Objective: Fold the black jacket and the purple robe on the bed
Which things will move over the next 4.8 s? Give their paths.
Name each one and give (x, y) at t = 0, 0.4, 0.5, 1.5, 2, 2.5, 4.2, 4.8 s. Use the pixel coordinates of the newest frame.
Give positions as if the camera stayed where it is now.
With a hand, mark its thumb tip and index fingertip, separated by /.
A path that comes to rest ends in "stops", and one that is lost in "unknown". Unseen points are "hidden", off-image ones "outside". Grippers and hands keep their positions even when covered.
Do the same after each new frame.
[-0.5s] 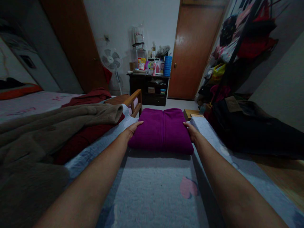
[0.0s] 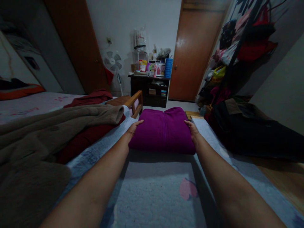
folded purple robe: (163, 130) (165, 136) (166, 145) outside outside outside outside outside
left hand: (145, 120)/(148, 121) (139, 122)/(144, 120) (135, 131)/(141, 129) outside/(121, 203) (135, 185)/(139, 185) (132, 202)/(136, 169) (131, 210)/(120, 179) (171, 218)/(164, 185)

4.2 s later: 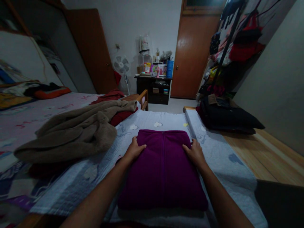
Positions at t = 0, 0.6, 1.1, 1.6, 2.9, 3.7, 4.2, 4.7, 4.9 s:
left hand: (147, 145)/(140, 136) (166, 150)/(163, 140) (167, 152)/(163, 140) (166, 151)/(163, 140) (163, 145)/(159, 136) (163, 145)/(159, 136) (169, 147)/(170, 140) (169, 147)/(170, 139) (167, 150)/(168, 141)
right hand: (183, 145)/(189, 139) (168, 146)/(170, 137) (168, 148)/(169, 138) (168, 148)/(169, 139) (169, 145)/(172, 136) (161, 173)/(162, 160) (163, 174)/(163, 161) (162, 186)/(164, 166) (162, 186)/(164, 166)

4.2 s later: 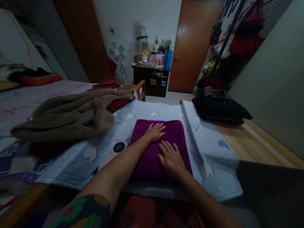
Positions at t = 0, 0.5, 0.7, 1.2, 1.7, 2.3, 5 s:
folded purple robe: (159, 148) (159, 148) (159, 148) (159, 148) (159, 148) (159, 148) (160, 140)
left hand: (165, 133)/(166, 127) (165, 133)/(166, 127) (163, 136)/(164, 128) (160, 151)/(158, 141) (158, 143)/(157, 135) (154, 136)/(151, 126) (143, 123)/(144, 122)
right hand: (158, 155)/(159, 145) (158, 164)/(160, 149) (157, 164)/(160, 149) (164, 142)/(165, 135) (164, 136)/(165, 130) (164, 132)/(167, 125) (184, 129)/(182, 127)

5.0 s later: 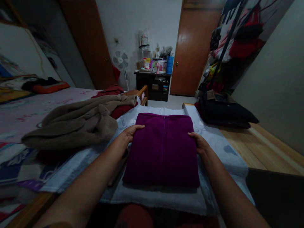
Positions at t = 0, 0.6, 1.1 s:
folded purple robe: (163, 147) (165, 103) (164, 142)
left hand: (146, 129)/(147, 128) (148, 107)/(145, 97) (137, 144)/(141, 138)
right hand: (188, 135)/(186, 132) (187, 112)/(188, 104) (188, 145)/(189, 137)

